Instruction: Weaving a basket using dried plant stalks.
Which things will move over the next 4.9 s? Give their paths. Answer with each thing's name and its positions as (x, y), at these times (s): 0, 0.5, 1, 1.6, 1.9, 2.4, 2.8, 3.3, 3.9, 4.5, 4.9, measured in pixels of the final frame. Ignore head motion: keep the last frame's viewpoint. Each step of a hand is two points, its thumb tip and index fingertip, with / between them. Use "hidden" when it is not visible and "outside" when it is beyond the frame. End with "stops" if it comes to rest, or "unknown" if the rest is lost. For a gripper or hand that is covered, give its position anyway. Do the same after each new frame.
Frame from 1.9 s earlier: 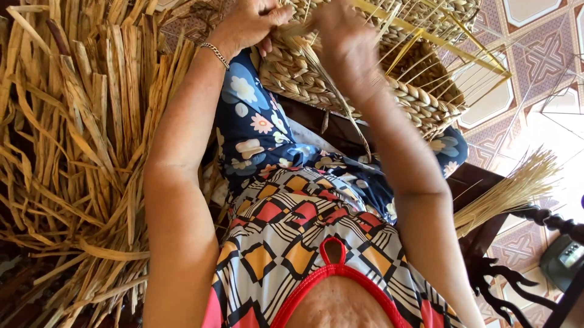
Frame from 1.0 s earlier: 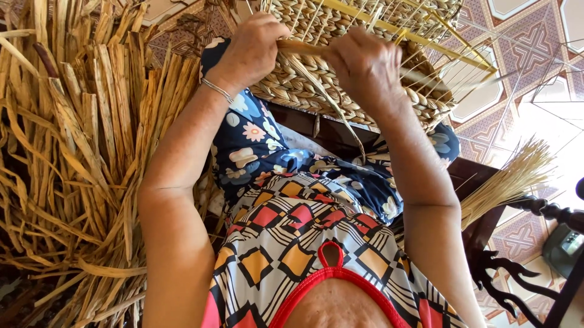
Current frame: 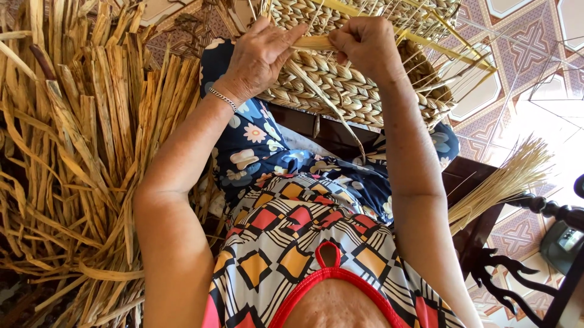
tan dried stalk: (347, 46) (349, 52) (367, 46) (346, 75) (346, 80) (337, 100) (337, 100) (337, 100) (337, 83) (359, 35) (369, 65)
greenish-tan dried stalk: (328, 102) (328, 102) (328, 102) (306, 72) (310, 74) (368, 51) (367, 41) (345, 58) (344, 70) (341, 130) (341, 130)
left hand: (297, 49)/(307, 26) (282, 31)/(285, 29) (283, 49)/(276, 43) (294, 23)/outside (296, 26)/outside (298, 41)/(308, 36) (305, 48)/(300, 44) (293, 42)/(285, 50) (310, 34)/(309, 35) (309, 68)/(298, 61) (306, 54)/(303, 52)
right hand: (336, 31)/(337, 40) (336, 37)/(342, 47) (300, 29)/(317, 33) (308, 61)/(318, 69) (304, 79)/(320, 68) (352, 39)/(363, 46) (351, 37)/(352, 43) (318, 47)/(337, 55) (335, 87)/(346, 77) (356, 30)/(360, 38) (326, 49)/(347, 52)

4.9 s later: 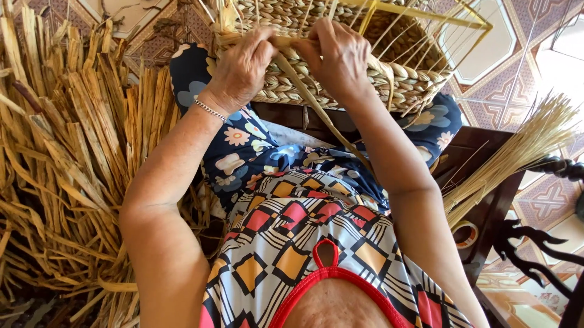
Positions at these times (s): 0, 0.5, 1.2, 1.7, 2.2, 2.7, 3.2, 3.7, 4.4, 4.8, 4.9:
partly woven basket with upright spokes: (336, 50) (341, 52) (337, 55) (341, 54) (340, 56) (342, 54) (339, 53) (337, 54) (347, 54) stops
tan dried stalk: (338, 50) (339, 68) (331, 103) (331, 103) (342, 94) (343, 53) (385, 60) (369, 85) (366, 89) stops
greenish-tan dried stalk: (324, 117) (333, 134) (364, 32) (338, 47) (324, 63) (325, 82) (325, 82) (331, 87) (345, 51) (372, 54) (360, 56)
left hand: (274, 49)/(270, 48) (286, 25)/(288, 0) (300, 63)/(292, 59) (291, 54)/(287, 59) (299, 23)/outside (301, 71)/(311, 56) (306, 51)/(301, 50) (310, 33)/(308, 25) (325, 75)/(329, 59) (331, 54)/(332, 45) (323, 53)/(323, 53)
right hand: (293, 41)/(316, 40) (307, 74)/(321, 63) (349, 24)/(351, 30) (313, 43)/(337, 45) (333, 70)/(339, 67) (355, 39)/(356, 44) (328, 48)/(344, 44) (334, 64)/(344, 57) (347, 37)/(356, 44) (362, 44)/(372, 48) (347, 47)/(365, 51)

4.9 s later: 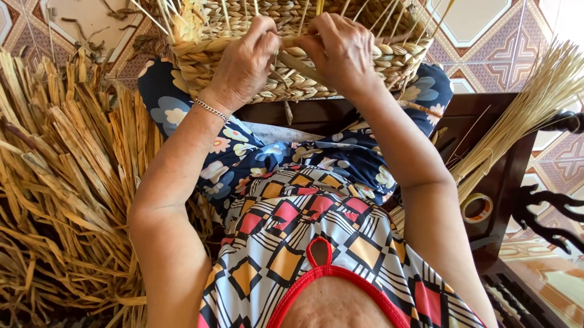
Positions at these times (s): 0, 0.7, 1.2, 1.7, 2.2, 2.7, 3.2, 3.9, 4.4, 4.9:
partly woven basket with upright spokes: (301, 42) (287, 44) (295, 42) (291, 44) (294, 47) (291, 45) (286, 43) (282, 42) (272, 56) (266, 67)
tan dried stalk: (315, 75) (302, 65) (340, 31) (316, 40) (323, 56) (319, 74) stops
greenish-tan dried stalk: (306, 41) (295, 53) (318, 89) (318, 89) (319, 68) (318, 13) (304, 30) (330, 47) (327, 50) (325, 66)
left hand: (277, 46)/(276, 45) (276, 27)/(280, 12) (303, 63)/(297, 48) (285, 43)/(283, 43) (290, 24)/outside (301, 39)/(301, 25) (284, 47)/(290, 37) (291, 37)/(293, 43) (97, 97)/(90, 87) (94, 128)/(93, 128)
right hand: (298, 34)/(318, 34) (295, 73)/(311, 55) (332, 18)/(345, 28) (303, 37)/(323, 35) (317, 72)/(328, 51) (323, 22)/(333, 16) (307, 15)/(300, 14) (344, 36)/(334, 41) (349, 37)/(339, 45) (347, 58)/(338, 63)

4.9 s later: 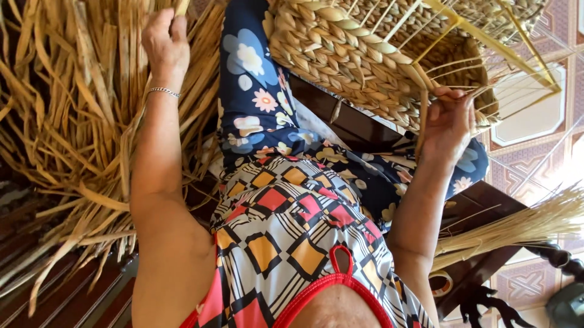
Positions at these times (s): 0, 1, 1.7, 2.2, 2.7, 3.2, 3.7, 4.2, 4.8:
partly woven basket with upright spokes: (383, 59) (436, 68) (442, 62) (421, 56) (426, 61) (430, 60) (429, 59) (423, 57) (422, 58)
tan dried stalk: (422, 118) (422, 118) (422, 118) (465, 121) (475, 80) (455, 70) (483, 78) (455, 88) (476, 92)
greenish-tan dried stalk: (452, 93) (472, 105) hidden hidden hidden hidden hidden hidden hidden
long flat dried stalk: (182, 7) (531, 142) (508, 124) (501, 118) (489, 122) (520, 151) (469, 120) (482, 133) (490, 129)
left hand: (181, 21)/(178, 21) (442, 89)/(453, 79) (425, 76)/(433, 72) (428, 61)/(441, 60) (430, 65)/(476, 41) (455, 80)/(446, 76) (453, 76)/(466, 70) (443, 68)/(438, 73) (453, 41)/(473, 31)
right hand: (469, 96)/(457, 96) (577, 158)/(564, 142) (472, 78)/(484, 80) (490, 72)/(488, 77) (509, 85)/(510, 88) (504, 66)/(506, 63) (499, 82)/(498, 85) (457, 80)/(473, 96) (458, 114)/(475, 115)

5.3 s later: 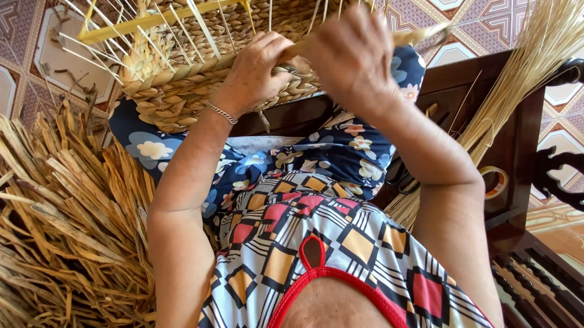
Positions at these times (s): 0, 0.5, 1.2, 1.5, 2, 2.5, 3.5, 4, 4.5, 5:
partly woven basket with upright spokes: (251, 56) (251, 56) (248, 57) (251, 58) (249, 55) (248, 61) (242, 57) (249, 59) (252, 69) (249, 63)
tan dried stalk: (314, 43) (314, 43) (310, 67) (307, 68) (312, 41) (311, 44) (327, 39) hidden hidden hidden
long flat dried stalk: (365, 41) (354, 33) (347, 47) (350, 46) (353, 73) (347, 70) (344, 64) (339, 62) (332, 73) (326, 70)
left hand: (282, 66)/(292, 44) (281, 53)/(281, 55) (294, 28)/(297, 15) (288, 37)/(305, 29) (306, 68)/(297, 61) (292, 60)/(285, 66) (292, 25)/(294, 21) (149, 46)/(154, 57) (105, 159)/(108, 171) (97, 143)/(102, 144)
right hand: (316, 38)/(321, 39) (299, 41)/(321, 32) (311, 82)/(326, 65) (310, 81)/(325, 70) (307, 40)/(320, 32) (304, 43)/(324, 35) (334, 69)/(346, 59) (305, 54)/(304, 43) (315, 42)/(318, 50) (321, 42)/(328, 40)

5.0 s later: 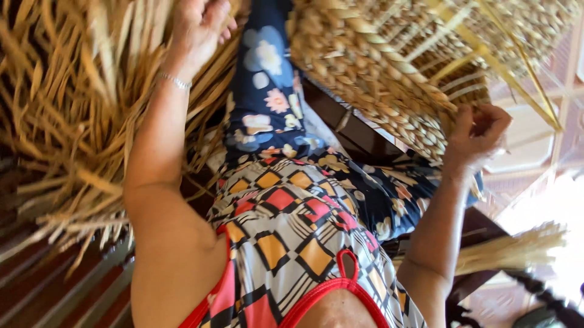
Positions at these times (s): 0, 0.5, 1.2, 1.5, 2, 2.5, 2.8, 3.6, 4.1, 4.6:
partly woven basket with upright spokes: (397, 68) (432, 76) (423, 68) (435, 69) (423, 69) (438, 71) (421, 69) (430, 78) (413, 69) (436, 78)
long flat dried stalk: (461, 132) (483, 150) (520, 178) (520, 178) (520, 178) (497, 133) (492, 132) (502, 116) (482, 121) (513, 126)
wide golden dried stalk: (233, 23) (490, 117) (517, 131) (502, 133) (494, 128) (508, 129) (477, 112) (470, 140) (461, 126) (489, 135)
left hand: (224, 8)/(226, 13) (443, 110)/(443, 101) (453, 89)/(457, 88) (454, 97)/(453, 95) (458, 85)/(453, 89) (469, 77)/(509, 72) (465, 89)/(473, 92) (475, 105)/(481, 101) (468, 82)/(465, 86) (482, 89)/(527, 70)
right hand: (468, 107)/(478, 112) (535, 133)/(512, 109) (528, 131)/(531, 131) (481, 105)/(488, 114) (476, 99)/(494, 110) (486, 140)/(508, 144) (489, 142)/(497, 150) (506, 116)/(503, 118) (471, 109)/(481, 126) (464, 141)/(502, 136)

